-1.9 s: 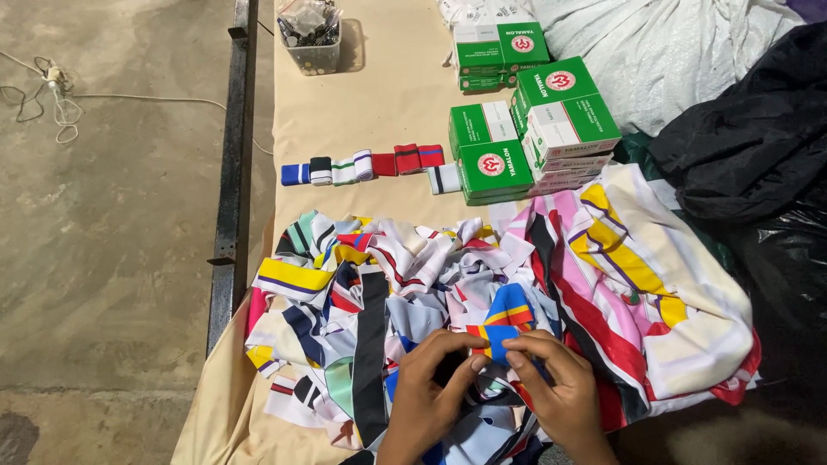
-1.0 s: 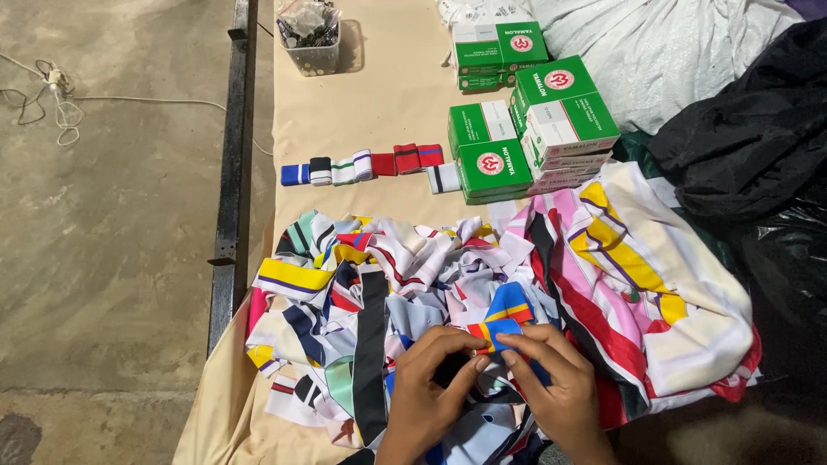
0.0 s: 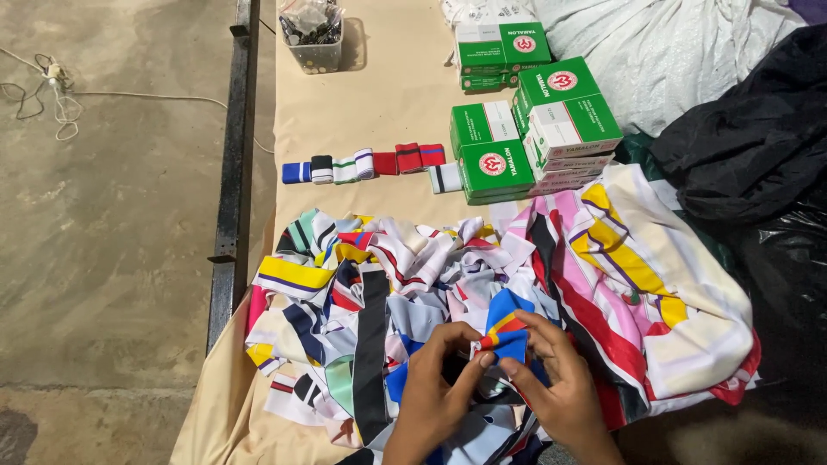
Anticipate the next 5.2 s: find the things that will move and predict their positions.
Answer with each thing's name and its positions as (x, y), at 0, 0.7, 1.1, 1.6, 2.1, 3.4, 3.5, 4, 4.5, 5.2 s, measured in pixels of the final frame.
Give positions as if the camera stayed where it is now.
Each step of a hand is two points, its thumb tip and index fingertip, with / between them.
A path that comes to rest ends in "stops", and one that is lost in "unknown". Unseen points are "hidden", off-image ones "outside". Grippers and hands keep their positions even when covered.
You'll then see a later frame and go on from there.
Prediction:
left hand: (489, 353)/(476, 335) (494, 354)/(495, 341) (486, 345)/(489, 337) (492, 351)/(492, 345) (475, 343)/(479, 336) (468, 335)/(469, 341) (470, 335)/(470, 339) (477, 336)/(474, 340) (479, 342)/(467, 331) (492, 353)/(489, 324)
right hand: (506, 364)/(514, 314) (510, 361)/(509, 338) (508, 356)/(510, 339) (513, 363)/(518, 342) (506, 369)/(512, 346) (495, 371)/(485, 356) (493, 371)/(483, 358) (500, 367)/(490, 356) (504, 361)/(494, 349) (516, 360)/(511, 346)

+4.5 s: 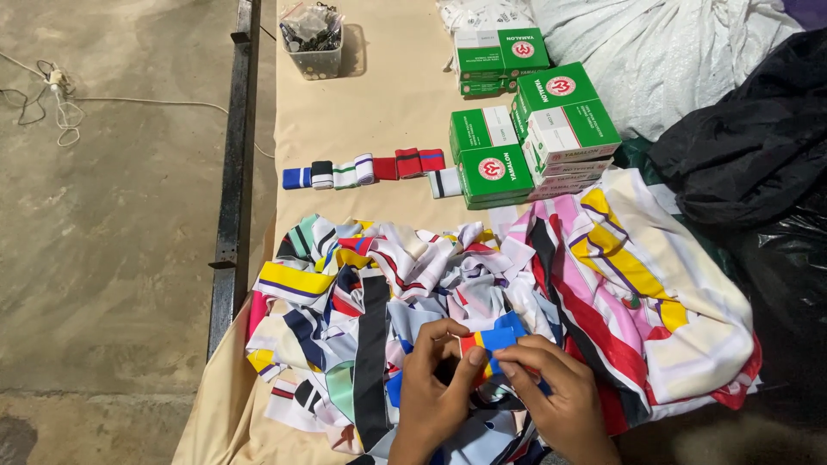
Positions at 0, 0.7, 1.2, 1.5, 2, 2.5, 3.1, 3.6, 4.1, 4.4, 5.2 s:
blue fabric strip with red and yellow stripes: (490, 349) (501, 350) (505, 346) (506, 345) (504, 343) (505, 338) (503, 344) (490, 344) (504, 345) (502, 355) (494, 347)
left hand: (481, 348)/(469, 337) (494, 359)/(491, 330) (493, 361)/(501, 352) (490, 357)/(496, 347) (486, 351)/(492, 339) (490, 345)/(492, 333) (499, 355)/(484, 293) (470, 336)/(482, 328) (492, 356)/(474, 311) (486, 361)/(483, 334) (475, 348)/(482, 340)
right hand: (505, 367)/(496, 355) (518, 366)/(512, 352) (519, 360)/(514, 342) (513, 366)/(508, 343) (509, 360)/(504, 336) (509, 352)/(506, 333) (512, 347)/(509, 331) (506, 358)/(505, 321) (526, 356)/(514, 341) (520, 371)/(513, 352) (501, 363)/(494, 344)

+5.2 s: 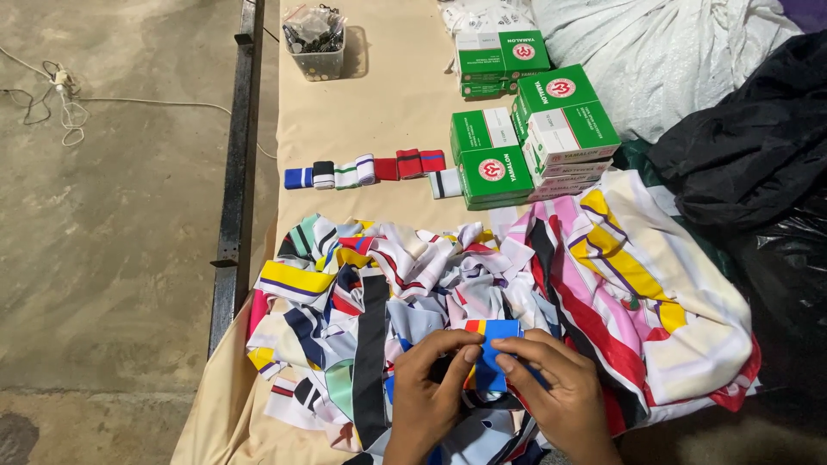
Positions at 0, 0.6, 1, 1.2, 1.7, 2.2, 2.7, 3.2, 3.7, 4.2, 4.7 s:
left hand: (474, 347)/(481, 339) (489, 356)/(484, 336) (485, 355)/(481, 344) (484, 356)/(479, 346) (474, 341)/(479, 335) (475, 343)/(476, 336) (496, 352)/(482, 311) (497, 360)/(504, 349) (498, 363)/(499, 354) (498, 364)/(497, 355) (490, 359)/(490, 351)
right hand: (499, 362)/(493, 343) (505, 359)/(494, 333) (506, 358)/(493, 341) (503, 359)/(493, 346) (495, 362)/(492, 314) (500, 360)/(503, 311) (512, 353)/(530, 307) (518, 361)/(513, 341) (517, 369)/(508, 350) (510, 366)/(504, 347) (509, 361)/(499, 345)

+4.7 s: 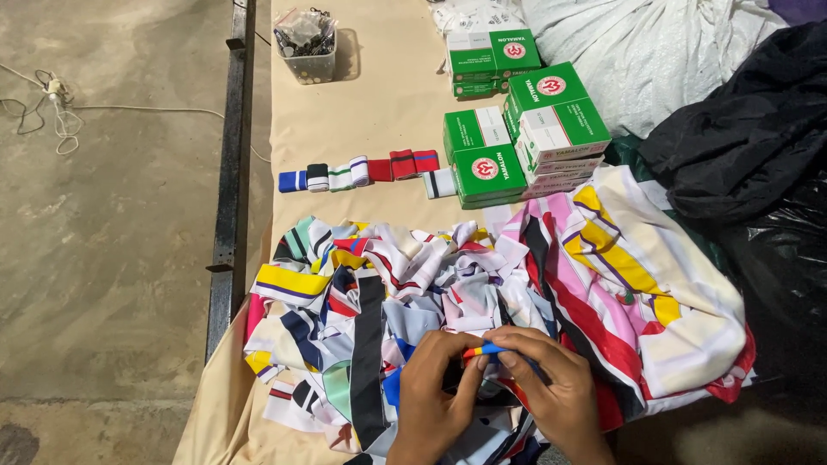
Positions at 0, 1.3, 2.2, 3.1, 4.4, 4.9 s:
left hand: (484, 355)/(484, 346) (465, 341)/(471, 345) (482, 352)/(466, 333) (487, 364)/(486, 348) (479, 353)/(477, 345) (471, 346)/(466, 339)
right hand: (504, 356)/(493, 341) (484, 364)/(481, 313) (500, 365)/(494, 350) (504, 365)/(496, 346) (503, 360)/(503, 326) (498, 363)/(501, 324)

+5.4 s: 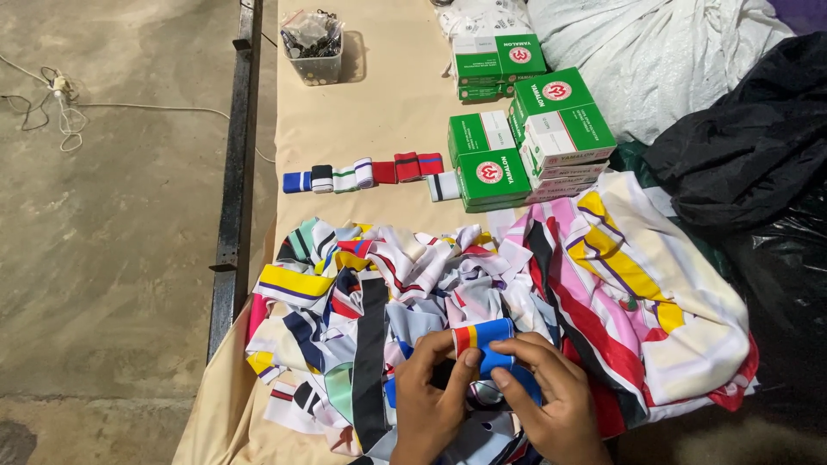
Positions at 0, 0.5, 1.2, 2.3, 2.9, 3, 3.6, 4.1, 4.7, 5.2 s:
blue fabric strip with red and yellow stripes: (485, 341) (484, 343) (494, 346) (482, 345) (476, 343) (477, 342) (489, 336) (495, 354) (483, 348) (476, 350)
left hand: (473, 350)/(468, 336) (483, 360)/(483, 348) (497, 372)/(481, 319) (481, 342)/(480, 334) (468, 341)/(472, 333) (468, 341)/(474, 331) (490, 357)/(488, 335) (492, 357)/(491, 351) (479, 347)/(478, 339) (471, 350)/(469, 338)
right hand: (498, 373)/(493, 347) (502, 368)/(492, 346) (514, 363)/(506, 345) (494, 361)/(492, 309) (495, 364)/(504, 319) (498, 368)/(504, 334) (507, 358)/(507, 336) (514, 360)/(510, 343) (504, 362)/(496, 317) (496, 369)/(493, 330)

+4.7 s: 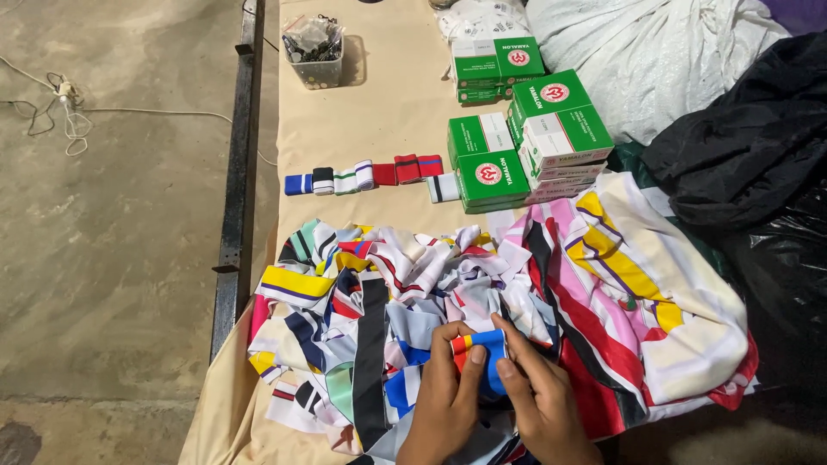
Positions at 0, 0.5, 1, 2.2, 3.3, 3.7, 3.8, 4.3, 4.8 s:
left hand: (477, 347)/(476, 340) (469, 350)/(467, 339) (466, 357)/(472, 342) (482, 356)/(483, 344) (476, 346)/(467, 325) (484, 357)/(480, 332) (484, 357)/(482, 334) (478, 352)/(476, 335) (482, 349)/(474, 337)
right hand: (502, 363)/(494, 319) (494, 370)/(491, 331) (504, 363)/(498, 349) (511, 356)/(506, 336) (494, 358)/(487, 316) (516, 346)/(502, 330) (516, 348)/(503, 333) (508, 356)/(498, 340) (499, 355)/(501, 315)

